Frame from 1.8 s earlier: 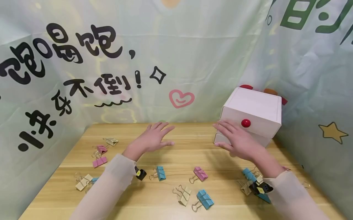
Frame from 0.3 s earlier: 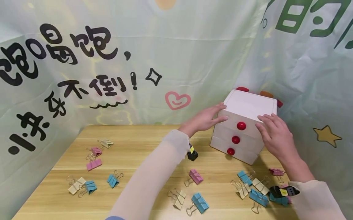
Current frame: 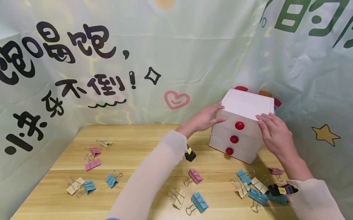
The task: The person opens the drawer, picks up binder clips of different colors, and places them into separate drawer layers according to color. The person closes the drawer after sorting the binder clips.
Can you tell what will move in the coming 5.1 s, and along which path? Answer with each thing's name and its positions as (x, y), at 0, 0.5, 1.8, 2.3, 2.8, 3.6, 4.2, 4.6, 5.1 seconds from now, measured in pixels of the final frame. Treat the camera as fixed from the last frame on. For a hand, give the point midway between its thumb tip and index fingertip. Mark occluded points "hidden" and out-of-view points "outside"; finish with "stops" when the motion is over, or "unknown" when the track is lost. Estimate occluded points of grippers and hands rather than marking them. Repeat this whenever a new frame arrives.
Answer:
white drawer cabinet with red knobs: (242, 124) (234, 125) (205, 126) (196, 125) (186, 125) (181, 124) stops
white top drawer with red knob: (240, 125) (233, 127) (207, 130) (199, 130) (188, 130) (181, 129) stops
left hand: (229, 113) (221, 115) (191, 122) (181, 124) (170, 125) (172, 115) stops
right hand: (262, 120) (255, 120) (226, 120) (216, 119) (205, 119) (205, 121) (187, 137) (185, 131) (183, 127)

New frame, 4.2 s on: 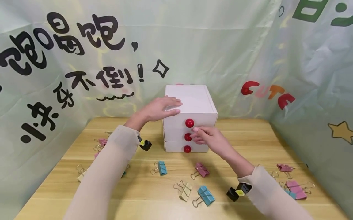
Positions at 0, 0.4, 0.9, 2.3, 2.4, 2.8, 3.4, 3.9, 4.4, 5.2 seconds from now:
white top drawer with red knob: (190, 123) (190, 123) (190, 123) (193, 133) stops
right hand: (196, 131) (193, 125) (191, 121) (194, 139) (194, 141) (198, 154) (205, 175) (207, 193) (206, 199) (207, 191)

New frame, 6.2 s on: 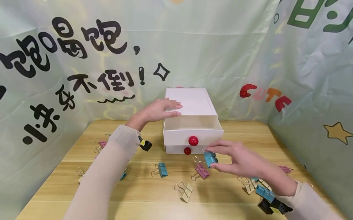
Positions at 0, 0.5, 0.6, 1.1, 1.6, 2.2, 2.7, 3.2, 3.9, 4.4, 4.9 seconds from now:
blue binder clip: (210, 159) (211, 143) (210, 140) (206, 123) (207, 124) (203, 128) stops
right hand: (211, 161) (211, 144) (210, 141) (208, 123) (206, 123) (209, 124) (221, 126) (234, 140) (246, 156) (252, 168) (254, 177)

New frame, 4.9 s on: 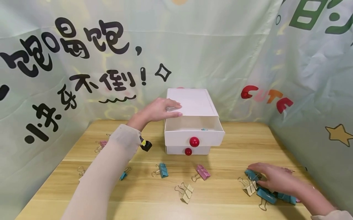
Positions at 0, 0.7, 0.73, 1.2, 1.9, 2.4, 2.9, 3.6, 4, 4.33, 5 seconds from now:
blue binder clip: (252, 175) (251, 174) (251, 174) (250, 166) (243, 150) (237, 140) (231, 128) (214, 122) (206, 121) (204, 126) (206, 126)
right hand: (255, 178) (253, 177) (253, 177) (251, 168) (245, 151) (239, 143) (234, 131) (216, 124) (207, 125) (208, 127) (228, 130)

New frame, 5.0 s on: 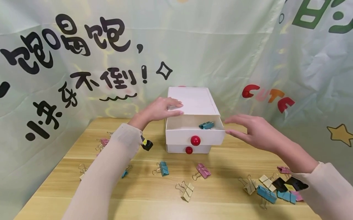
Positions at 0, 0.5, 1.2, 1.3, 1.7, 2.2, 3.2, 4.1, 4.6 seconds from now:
blue binder clip: (267, 194) (267, 194) (267, 194) (267, 194) (267, 194) (267, 194) (266, 193) (257, 175) (249, 158)
right hand: (229, 129) (242, 148) (253, 172) (255, 177) (265, 192) (269, 198) (264, 194) (257, 177) (252, 161)

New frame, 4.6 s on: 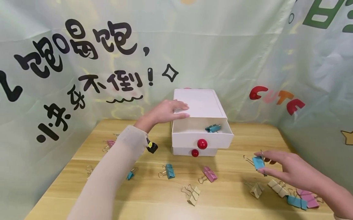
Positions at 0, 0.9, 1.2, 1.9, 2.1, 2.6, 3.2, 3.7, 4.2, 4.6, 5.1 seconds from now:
blue binder clip: (258, 163) (250, 140) (243, 134) (226, 126) (219, 127) (210, 126) (198, 132) stops
right hand: (261, 165) (253, 140) (247, 135) (228, 127) (221, 127) (210, 127) (207, 125) (221, 128) (242, 136) (258, 149) (273, 162)

